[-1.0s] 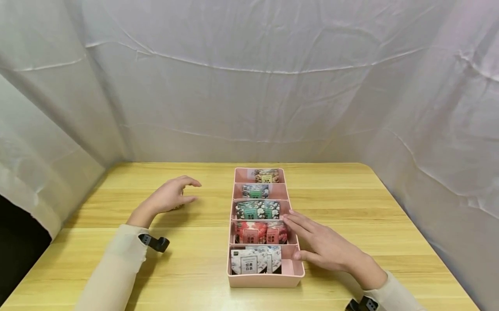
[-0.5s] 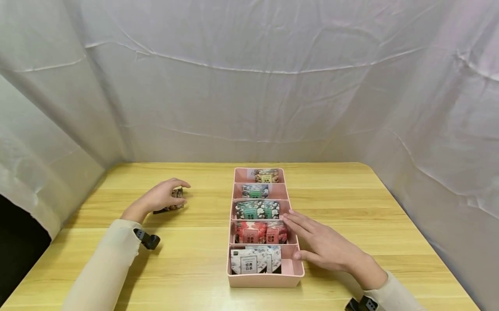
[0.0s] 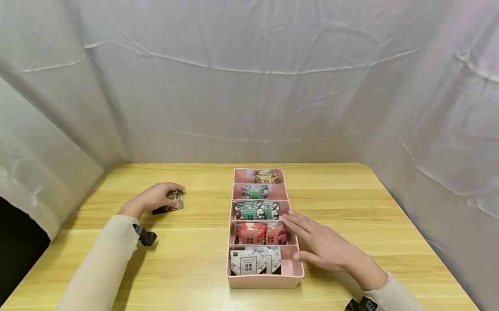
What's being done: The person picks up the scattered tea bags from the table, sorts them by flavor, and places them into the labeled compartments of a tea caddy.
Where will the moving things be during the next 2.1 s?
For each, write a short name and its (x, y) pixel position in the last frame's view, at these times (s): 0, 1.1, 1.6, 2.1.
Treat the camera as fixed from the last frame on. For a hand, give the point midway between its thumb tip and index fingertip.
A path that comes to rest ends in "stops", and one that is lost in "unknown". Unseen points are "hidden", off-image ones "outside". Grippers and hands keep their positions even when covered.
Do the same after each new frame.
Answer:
yellow and black tea bag: (170, 201) (175, 202) (195, 190) (217, 174)
left hand: (185, 196) (189, 189) (204, 177) (221, 163)

